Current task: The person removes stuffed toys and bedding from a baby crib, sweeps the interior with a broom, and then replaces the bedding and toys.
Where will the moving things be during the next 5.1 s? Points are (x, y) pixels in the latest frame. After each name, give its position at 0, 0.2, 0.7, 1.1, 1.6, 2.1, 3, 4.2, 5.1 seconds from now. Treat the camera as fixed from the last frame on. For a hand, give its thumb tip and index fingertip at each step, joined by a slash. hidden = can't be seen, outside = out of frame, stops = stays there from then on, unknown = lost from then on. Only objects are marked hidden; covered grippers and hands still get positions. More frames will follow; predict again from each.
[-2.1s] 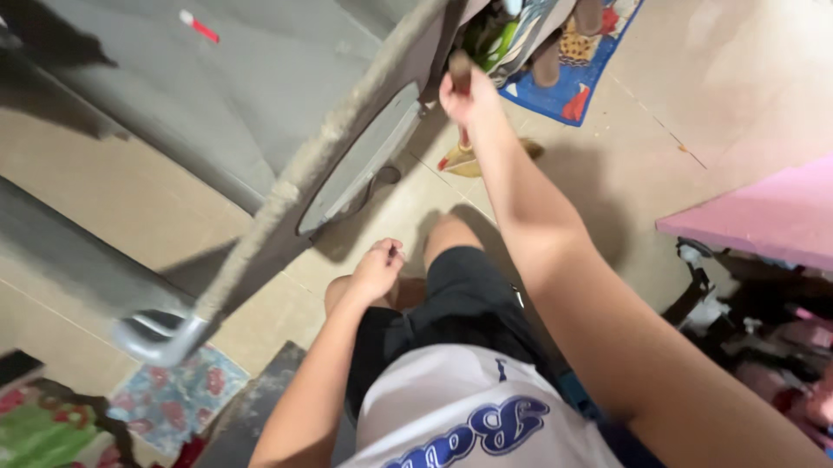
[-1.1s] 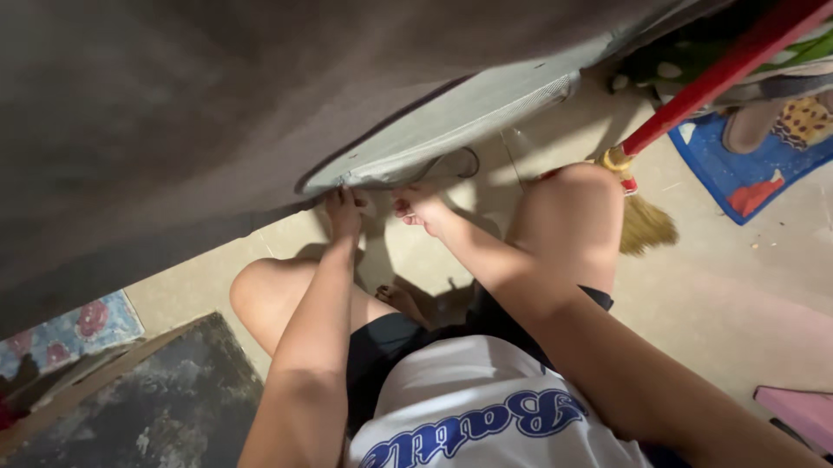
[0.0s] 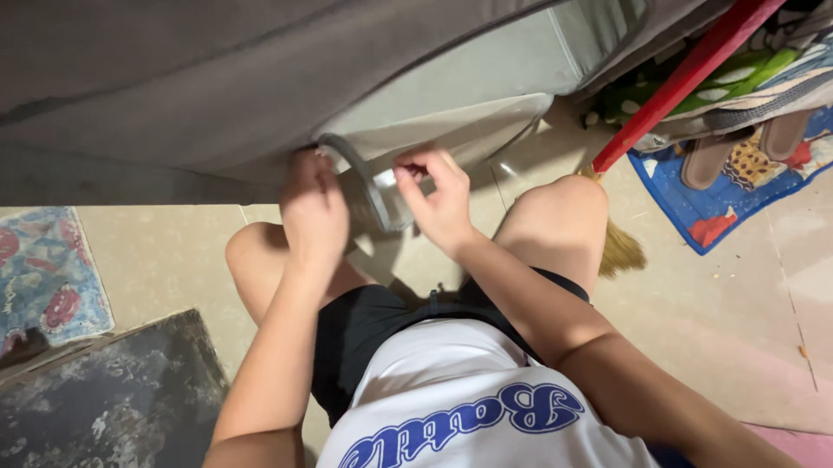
straw broom with red handle: (640, 125) (640, 125) (640, 125) (640, 125) (640, 125) (640, 125) (591, 189) outside (621, 161)
zippered mesh crib door flap: (436, 149) (465, 162) (490, 155) (450, 127) (468, 89) (482, 61) stops
left hand: (327, 163)/(328, 157) (369, 163)/(363, 154) (384, 155)/(367, 157) (436, 163)/(417, 159) (500, 166)/(487, 165) (487, 169)/(477, 166) unknown
right hand: (397, 173)/(398, 161) (372, 177)/(377, 157) (383, 140)/(384, 130) (497, 92)/(505, 86) (586, 66)/(583, 55) (593, 144)/(568, 136) (555, 158)/(545, 166) outside outside

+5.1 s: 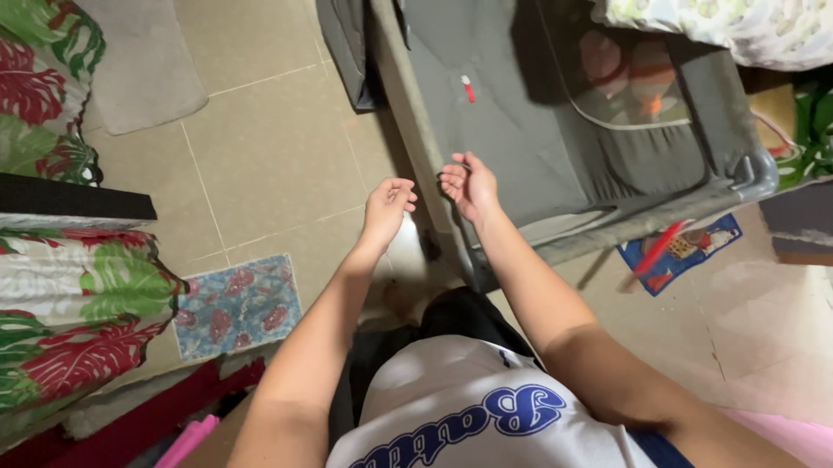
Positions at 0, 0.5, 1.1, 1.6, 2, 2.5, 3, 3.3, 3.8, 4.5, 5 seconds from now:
grey quilted crib pad: (349, 49) (349, 49) outside outside outside outside outside outside (491, 5) (470, 72) (470, 72)
left hand: (408, 186)/(413, 185) (345, 133)/(351, 134) (315, 69)/(338, 84) (261, 80)/(290, 81) (165, 28)/(189, 29) outside outside outside outside outside (421, 43)/(427, 42)
right hand: (473, 153)/(458, 157) (382, 62)/(387, 59) outside outside outside outside (508, 111)/(512, 112) (526, 124)/(523, 125) (540, 80)/(545, 89) (455, 101)/(450, 106) (483, 202)/(482, 203)

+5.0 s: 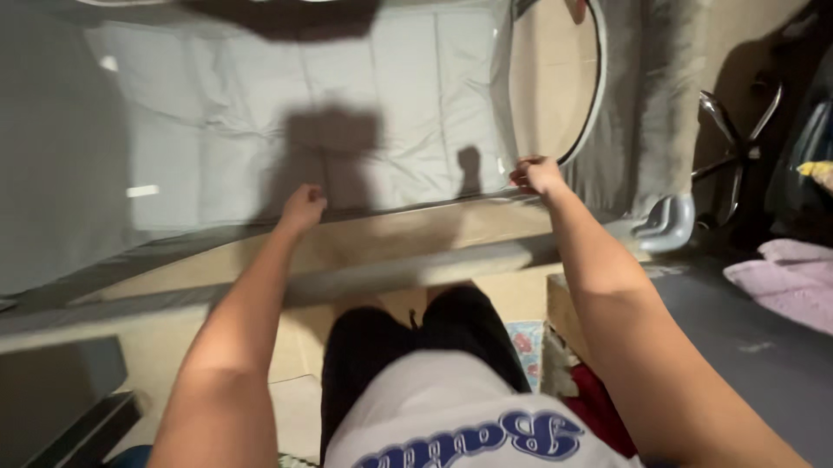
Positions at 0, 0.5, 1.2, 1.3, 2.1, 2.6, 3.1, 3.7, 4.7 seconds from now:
grey quilted crib pad: (312, 110) (312, 110) (325, 124) (330, 124) (328, 127) (332, 124) (321, 124) stops
left hand: (323, 202)/(316, 190) (419, 188)/(416, 181) (436, 208)/(434, 203) (437, 203)/(435, 198) (438, 193)/(435, 187) (430, 193)/(430, 187) (433, 184)/(430, 178) (277, 226)/(277, 218) (118, 243)/(127, 238)
right hand: (520, 166)/(516, 163) (500, 182)/(501, 183) (493, 168)/(508, 172) (495, 170)/(507, 176) (480, 145)/(486, 144) (505, 145)/(510, 146) (481, 153)/(483, 143) (358, 188)/(353, 183) (234, 226)/(238, 224)

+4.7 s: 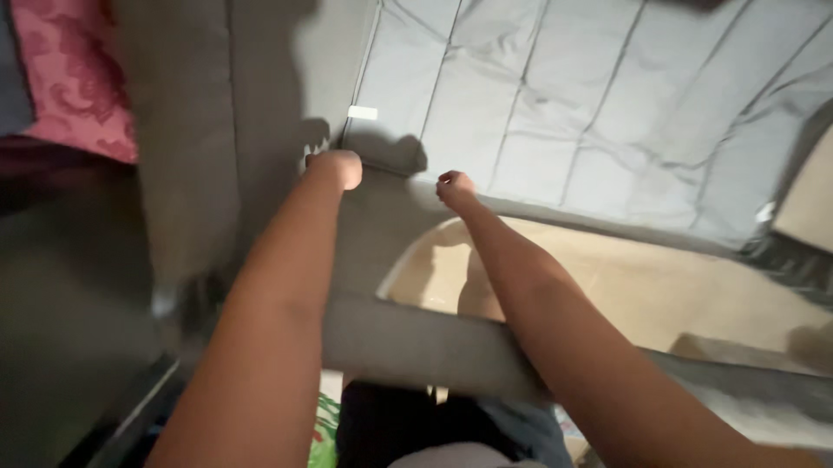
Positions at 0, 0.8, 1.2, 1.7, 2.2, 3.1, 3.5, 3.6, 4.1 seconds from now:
grey quilted crib pad: (579, 97) (552, 90) (576, 80) outside stops
left hand: (348, 172)/(350, 165) (356, 170)/(358, 170) (363, 156)/(367, 156) (457, 149)/(467, 138) outside outside outside outside outside
right hand: (439, 182)/(438, 179) (393, 151)/(396, 151) (402, 174)/(407, 182) (553, 154)/(549, 149) outside outside outside outside outside

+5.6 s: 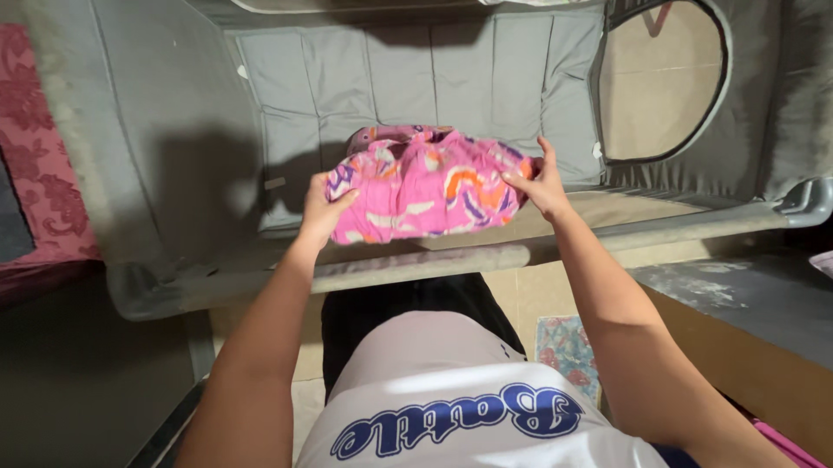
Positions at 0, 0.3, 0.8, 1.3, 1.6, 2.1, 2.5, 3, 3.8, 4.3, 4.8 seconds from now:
pink patterned pillow: (423, 189) (421, 197) (425, 201) (418, 187) (426, 152) (432, 155) (438, 135) (432, 157) (390, 183) (294, 121) (307, 146)
left hand: (359, 196)/(347, 181) (395, 220)/(372, 175) (347, 203)/(345, 202) (287, 171)/(291, 171) (288, 99)/(292, 106) (327, 182)/(330, 175) (337, 178)/(343, 169) (321, 141)/(331, 150) (311, 204)/(311, 204) (253, 195)/(240, 176) (279, 199)/(258, 194)
right hand: (505, 177)/(530, 145) (469, 216)/(475, 172) (516, 209)/(516, 193) (534, 176)/(534, 166) (556, 118)/(560, 115) (527, 191)/(524, 179) (526, 188)/(521, 179) (550, 124)/(519, 140) (466, 179)/(457, 178) (373, 151)/(375, 134) (373, 183)/(375, 157)

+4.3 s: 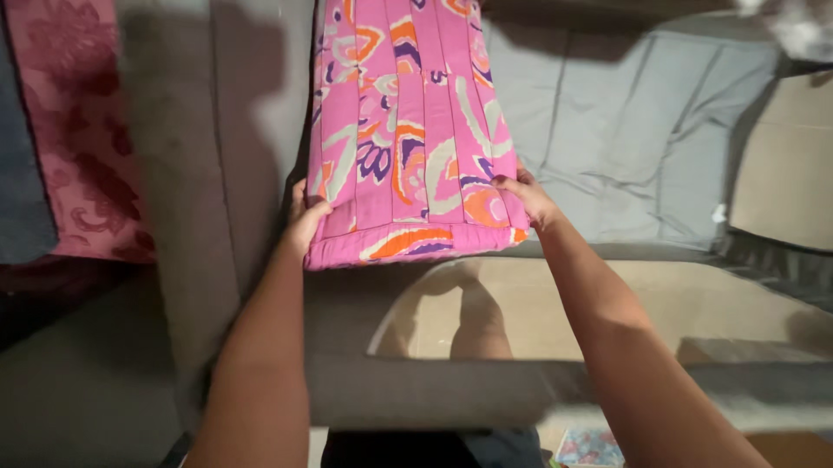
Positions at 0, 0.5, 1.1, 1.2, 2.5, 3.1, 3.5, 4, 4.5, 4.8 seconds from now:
pink patterned pillow: (406, 130) (392, 149) (395, 141) (395, 137) (433, 135) stops
left hand: (329, 210)/(315, 181) (342, 203)/(318, 192) (363, 204)/(333, 175) (372, 203)/(346, 170) outside outside outside outside/(800, 221) outside/(807, 254) (749, 320)/(735, 256)
right hand: (499, 187)/(498, 161) (457, 204)/(465, 173) (443, 187)/(455, 162) (445, 185)/(456, 159) outside unknown

